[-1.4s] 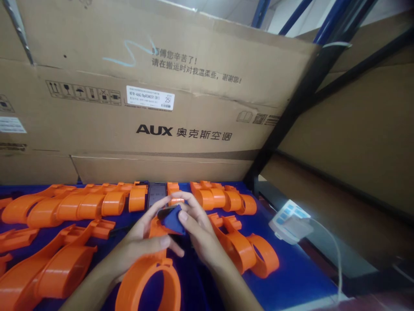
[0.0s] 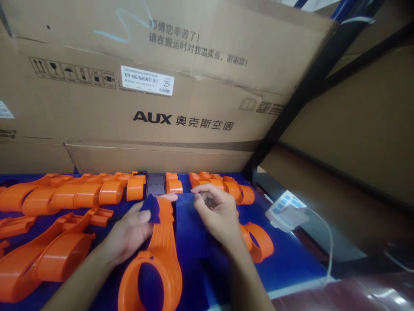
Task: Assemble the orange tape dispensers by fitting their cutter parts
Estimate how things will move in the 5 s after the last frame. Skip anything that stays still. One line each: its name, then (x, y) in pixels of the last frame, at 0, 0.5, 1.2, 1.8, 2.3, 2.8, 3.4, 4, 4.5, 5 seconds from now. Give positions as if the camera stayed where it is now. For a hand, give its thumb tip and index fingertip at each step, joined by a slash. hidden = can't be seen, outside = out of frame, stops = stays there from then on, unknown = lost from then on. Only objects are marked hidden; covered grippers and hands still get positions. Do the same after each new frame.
orange tape dispenser: (155, 263) (162, 253) (166, 212) (162, 206) (153, 200) (151, 199) (146, 207) (197, 175) (189, 179) (188, 185)
small blue plastic side cover: (151, 208) (150, 205) (149, 199) (143, 211) hidden hidden (130, 170) hidden hidden hidden
long blue plastic guard: (190, 225) (177, 207) (179, 196) (175, 200) (167, 210) (166, 211) (148, 183) hidden hidden hidden
left hand: (149, 210)/(167, 197) (148, 204)/(162, 187) (153, 199)/(151, 181) (147, 208)/(146, 179) (152, 201)/(145, 184) (146, 200)/(144, 184) (137, 183)/(136, 181) (135, 182)/(148, 182) (134, 182)/(146, 185) (134, 183)/(144, 186)
right hand: (194, 196)/(191, 196) (183, 190)/(180, 198) (179, 201)/(176, 190) (170, 208)/(176, 184) (161, 223)/(171, 191) (159, 225)/(171, 188) (156, 247)/(164, 190) (201, 175)/(210, 169) (189, 174)/(198, 168) (188, 188)/(202, 169)

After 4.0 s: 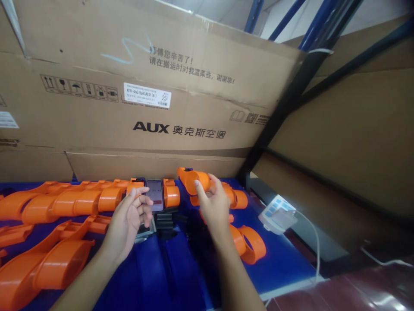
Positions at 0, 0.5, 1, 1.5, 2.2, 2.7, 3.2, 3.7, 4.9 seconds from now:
orange tape dispenser: (193, 181) (186, 184) (185, 189) stops
orange tape dispenser: (171, 194) (171, 194) (171, 194) (171, 194) (171, 194) (171, 194) (171, 194) (171, 194) (155, 196)
left hand: (135, 188)/(147, 188) (134, 188)/(145, 191) (134, 188)/(144, 192) (135, 189)/(142, 191) (139, 189)/(143, 192) (141, 191)/(145, 193) (146, 193)/(150, 195) (145, 192)/(150, 194) (143, 189)/(147, 181)
right hand: (197, 180)/(206, 175) (185, 180)/(195, 173) (185, 193)/(198, 175) (190, 196)/(185, 195) (188, 202)/(182, 203) (197, 195)/(197, 182) (200, 203)/(198, 184) (200, 196)/(198, 180) (161, 211)/(147, 188)

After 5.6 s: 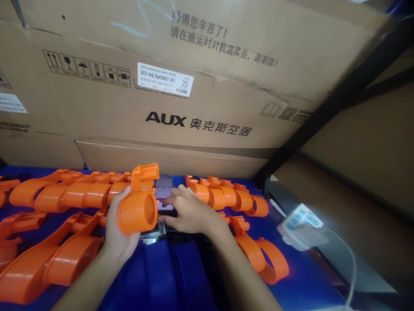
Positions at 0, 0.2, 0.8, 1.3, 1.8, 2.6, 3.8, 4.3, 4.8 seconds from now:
orange tape dispenser: (138, 204) (141, 205) (146, 210) (148, 214) (147, 213) (154, 230) (151, 249) (155, 246) (158, 242)
left hand: (130, 187)/(136, 187) (133, 187)/(142, 188) (142, 189)/(150, 190) (146, 192)/(153, 194) (145, 191)/(152, 192) (156, 199)/(156, 188) (150, 199)/(156, 193) unknown
right hand: (161, 219)/(162, 208) (160, 225)/(160, 212) (160, 233)/(159, 209) (162, 236)/(158, 211) (163, 215)/(163, 211) (200, 192)/(200, 192) (197, 193)/(195, 186) (193, 193)/(192, 187) (191, 193)/(190, 187)

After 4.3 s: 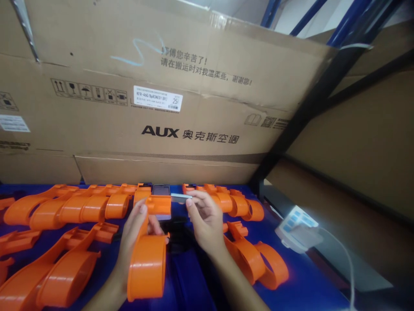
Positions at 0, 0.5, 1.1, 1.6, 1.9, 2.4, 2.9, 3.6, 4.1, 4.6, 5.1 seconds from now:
orange tape dispenser: (153, 253) (156, 249) (155, 240) (155, 248) (146, 239) (147, 240) (155, 247) (170, 255) (158, 252) (158, 253) (158, 249)
serrated metal blade: (181, 197) (181, 197) (173, 190) (166, 195) (155, 189) (155, 189) (165, 195) (169, 200) (162, 196) stops
black plastic cutter holder: hidden hidden hidden hidden hidden hidden (186, 194) (172, 206) (161, 202) stops
right hand: (189, 199)/(187, 193) (186, 199)/(185, 194) (187, 200)/(182, 193) (185, 202)/(178, 195) (184, 215)/(180, 205) (187, 219)/(185, 215) (189, 201)/(187, 191) (180, 213)/(175, 200) (189, 216)/(187, 218) (188, 212)/(186, 214) (188, 198)/(187, 200)

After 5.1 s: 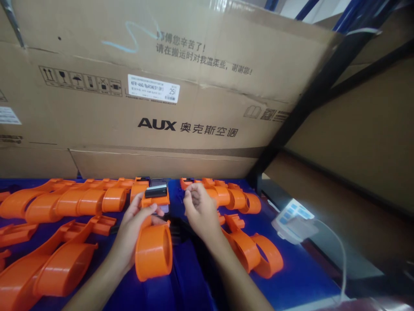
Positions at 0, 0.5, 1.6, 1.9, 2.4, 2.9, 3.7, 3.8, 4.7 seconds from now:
orange tape dispenser: (154, 240) (157, 246) (160, 250) (158, 254) (164, 260) (155, 262) (146, 256) (146, 257) (154, 250)
serrated metal blade: (157, 187) (158, 192) (161, 196) (160, 194) hidden hidden hidden hidden hidden
black plastic cutter holder: (156, 193) (158, 198) (160, 202) (159, 201) hidden hidden hidden hidden hidden
small blue plastic side cover: (188, 195) (181, 200) (172, 207) (176, 200) (172, 208) (164, 209) (147, 200) stops
long blue plastic guard: hidden hidden hidden hidden hidden hidden (188, 256) (189, 251) (177, 216)
left hand: (158, 203)/(153, 195) (161, 202)/(157, 198) (164, 205)/(159, 194) (164, 206)/(160, 196) (174, 222)/(170, 194) (165, 208)/(168, 196) (147, 197)/(163, 191) (149, 198)/(164, 192) (148, 198)/(159, 186)
right hand: (185, 191)/(184, 193) (181, 197)/(186, 191) (175, 212)/(179, 216) (186, 199)/(183, 200) (175, 200)/(176, 193) (173, 199)/(171, 198) (194, 233)/(189, 234) (192, 224)/(189, 224) (180, 196)/(171, 180)

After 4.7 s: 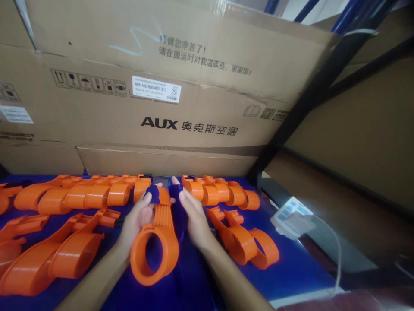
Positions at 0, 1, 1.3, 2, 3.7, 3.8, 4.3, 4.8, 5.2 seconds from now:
orange tape dispenser: (157, 240) (172, 212) (171, 207) (163, 198) (156, 198) (154, 198) (180, 184) (177, 190) (179, 193)
small blue plastic side cover: (153, 194) (158, 204) (158, 207) hidden (137, 174) hidden hidden hidden hidden
long blue plastic guard: (178, 209) (182, 198) (181, 197) (174, 206) (147, 187) (146, 188) hidden hidden hidden
left hand: (151, 192)/(161, 182) (160, 205)/(152, 183) (159, 207)/(150, 182) (160, 202)/(148, 185) unknown
right hand: (180, 190)/(173, 176) (174, 209)/(173, 187) (173, 208)/(175, 182) (167, 217)/(170, 188) (172, 225)/(171, 185) (165, 228)/(172, 186) (181, 188)/(187, 173) (173, 193)/(180, 180) (191, 188)/(188, 180)

